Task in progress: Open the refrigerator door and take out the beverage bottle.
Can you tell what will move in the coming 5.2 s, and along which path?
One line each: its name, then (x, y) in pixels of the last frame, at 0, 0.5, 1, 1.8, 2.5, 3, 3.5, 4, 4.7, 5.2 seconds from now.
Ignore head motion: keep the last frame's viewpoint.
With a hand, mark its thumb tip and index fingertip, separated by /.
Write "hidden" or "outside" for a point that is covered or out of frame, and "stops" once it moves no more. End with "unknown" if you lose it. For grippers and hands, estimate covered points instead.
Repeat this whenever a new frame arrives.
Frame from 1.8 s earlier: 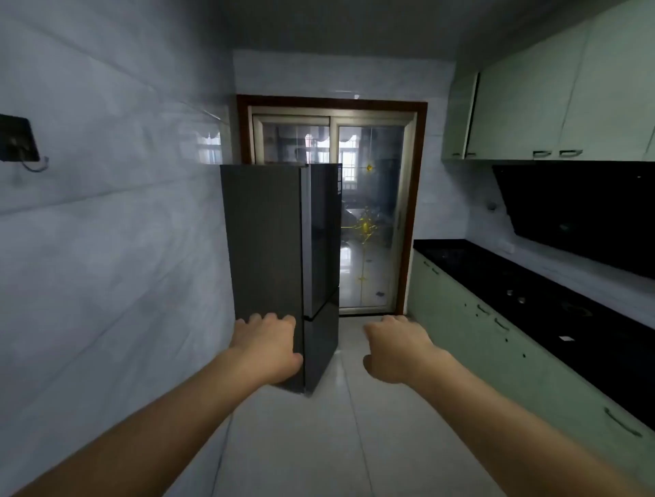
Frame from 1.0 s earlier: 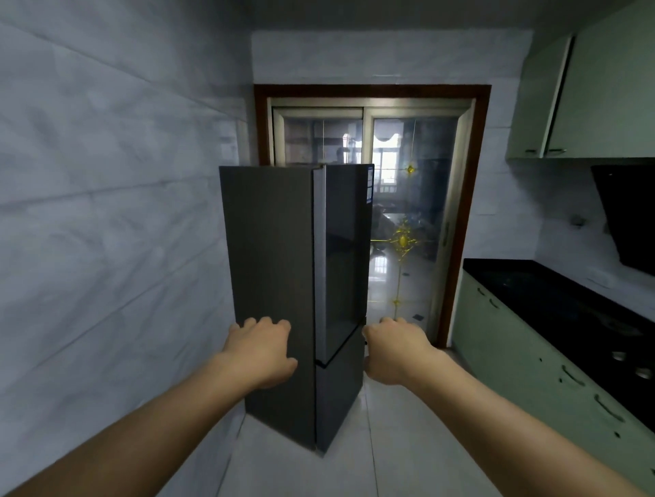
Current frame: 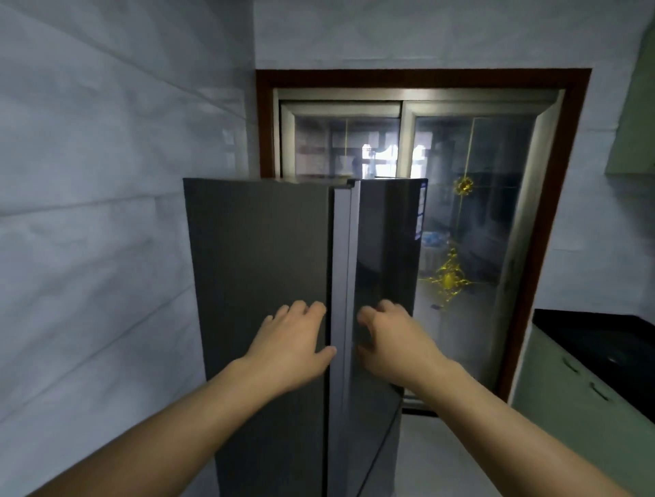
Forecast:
dark gray upper refrigerator door: (383, 292) (383, 282) (401, 282) (450, 327) (503, 305) (495, 302) (492, 300) (500, 289) (492, 312) (454, 305)
blue-labeled plastic beverage bottle: hidden hidden hidden (333, 261) (333, 261) (334, 256) (333, 260) (380, 281) (385, 286) (327, 300)
light blue bottle cap: hidden hidden hidden (334, 233) (334, 233) (336, 232) (335, 235) (383, 241) (392, 234) (332, 242)
left hand: (337, 343)/(325, 305) (357, 290)/(338, 262) (369, 304)/(351, 272) (486, 275)/(469, 277) (436, 289)/(427, 275) (347, 255)/(328, 254) (347, 259)/(326, 257) (397, 277)/(374, 267) (410, 285)/(380, 265) (350, 302)/(319, 278)
right hand: (354, 341)/(358, 320) (341, 260)/(344, 225) (358, 262)/(358, 233) (512, 276)/(527, 253) (461, 251)/(468, 248) (446, 247)/(458, 247) (450, 247)/(462, 247) (488, 249)/(495, 247) (485, 265)/(474, 250) (468, 294)/(468, 276)

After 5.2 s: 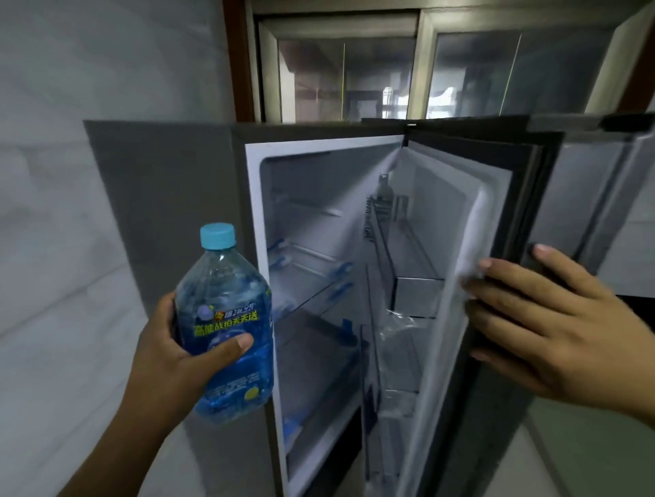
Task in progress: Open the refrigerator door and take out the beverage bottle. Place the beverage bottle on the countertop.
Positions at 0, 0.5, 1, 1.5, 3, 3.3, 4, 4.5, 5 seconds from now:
dark gray upper refrigerator door: (450, 328) (370, 277) (340, 286) (323, 303) hidden hidden hidden hidden hidden
blue-labeled plastic beverage bottle: (227, 328) (167, 331) (144, 362) (339, 438) hidden hidden hidden hidden hidden
light blue bottle cap: (217, 236) (137, 234) (100, 258) (357, 357) hidden hidden hidden hidden hidden
left hand: (246, 348)/(214, 291) (188, 346)/(152, 297) (162, 381)/(123, 327) outside/(316, 393) unknown
right hand: (471, 332)/(475, 297) (287, 299)/(292, 276) (266, 293)/(258, 270) (348, 464)/(305, 450) unknown

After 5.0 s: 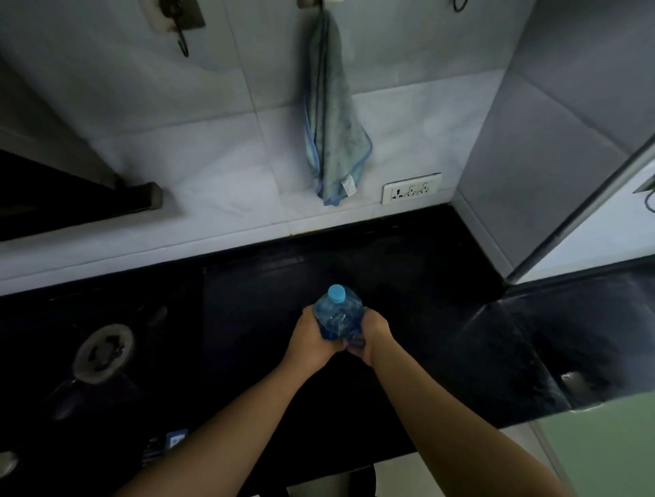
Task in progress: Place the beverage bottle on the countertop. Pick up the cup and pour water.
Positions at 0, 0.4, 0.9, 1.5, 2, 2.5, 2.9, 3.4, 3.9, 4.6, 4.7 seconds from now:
left hand: (347, 347)/(336, 317) (322, 364)/(310, 334) (314, 428)/(314, 381) outside outside outside outside outside outside outside outside
right hand: (357, 314)/(344, 317) (340, 335)/(347, 335) (377, 454)/(399, 426) outside unknown

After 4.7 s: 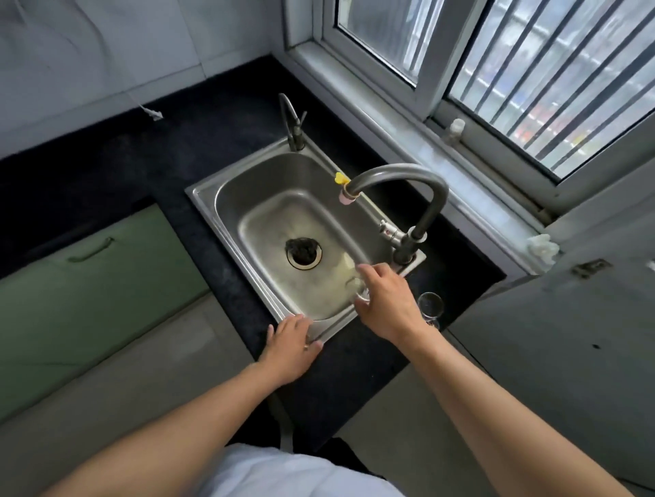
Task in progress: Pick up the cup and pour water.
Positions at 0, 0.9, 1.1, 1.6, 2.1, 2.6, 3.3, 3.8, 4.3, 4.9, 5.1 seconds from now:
small clear glass cup with handle: (358, 289) (109, 343) outside outside outside outside outside stops
left hand: (320, 339)/(309, 321) (78, 331)/(99, 354) outside outside outside outside outside outside outside outside outside
right hand: (355, 300)/(358, 272) (70, 370)/(98, 322) outside outside outside outside outside outside outside outside outside

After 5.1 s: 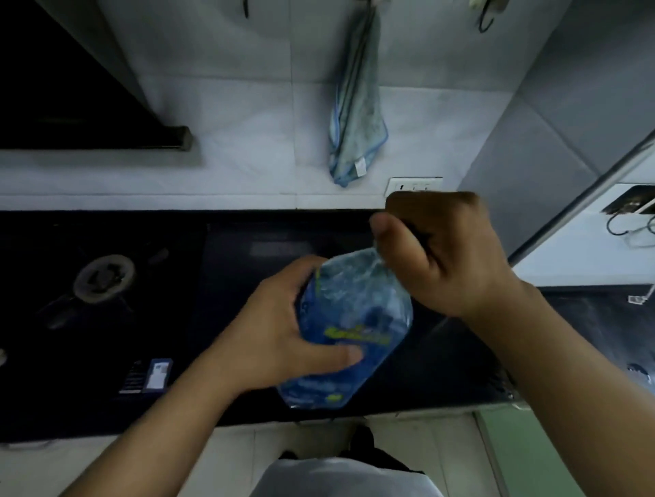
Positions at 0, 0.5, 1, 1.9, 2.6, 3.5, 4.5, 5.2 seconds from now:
blue-labeled plastic beverage bottle: (348, 326) (367, 324) (391, 316) (368, 338) (301, 389) (299, 395) (297, 398) (300, 403)
light blue bottle cap: (384, 239) (426, 252) (460, 256) hidden hidden hidden hidden hidden
left hand: (356, 351)/(350, 274) (387, 346)/(372, 280) (422, 344)/(402, 281) (401, 359)/(374, 302) (316, 411)/(298, 370) (312, 411)/(297, 374) (312, 412)/(293, 375) (318, 414)/(299, 380)
right hand: (370, 210)/(412, 250) (396, 258)/(423, 250) (437, 257)/(459, 259) (437, 238)/(454, 267) (429, 362)/(437, 345) (427, 360)/(432, 337) stops

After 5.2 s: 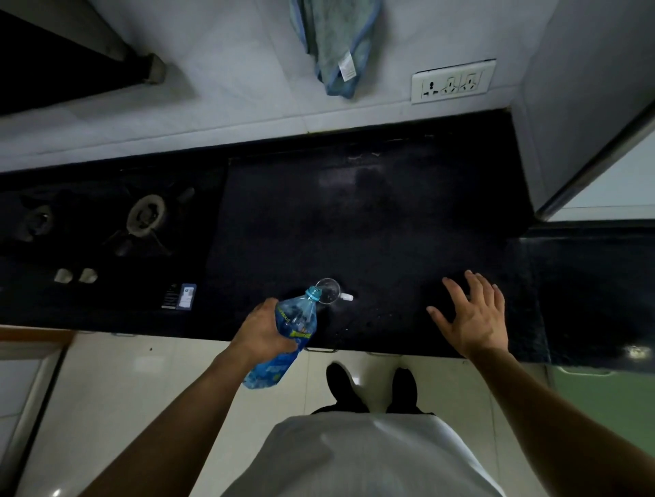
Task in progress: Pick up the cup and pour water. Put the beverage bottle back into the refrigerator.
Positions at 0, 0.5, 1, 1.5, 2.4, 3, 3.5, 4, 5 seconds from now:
blue-labeled plastic beverage bottle: (287, 334) (290, 335) (306, 316) (332, 265) (346, 252) (352, 262) (343, 267) (79, 368) outside
light blue bottle cap: hidden (463, 301) (360, 252) (346, 206) (377, 196) (417, 158) (371, 163) outside outside
left hand: (295, 347)/(283, 315) (300, 350)/(287, 316) (312, 335)/(294, 292) (344, 292)/(321, 238) (355, 284)/(337, 217) (367, 286)/(360, 202) (361, 287)/(331, 212) (99, 378)/(24, 322) outside
right hand: (433, 306)/(451, 281) (452, 306)/(466, 279) (358, 263)/(350, 250) (325, 217)/(350, 218) (340, 197)/(385, 202) (379, 131)/(438, 177) (332, 141)/(399, 183) (215, 272)/(187, 327) outside

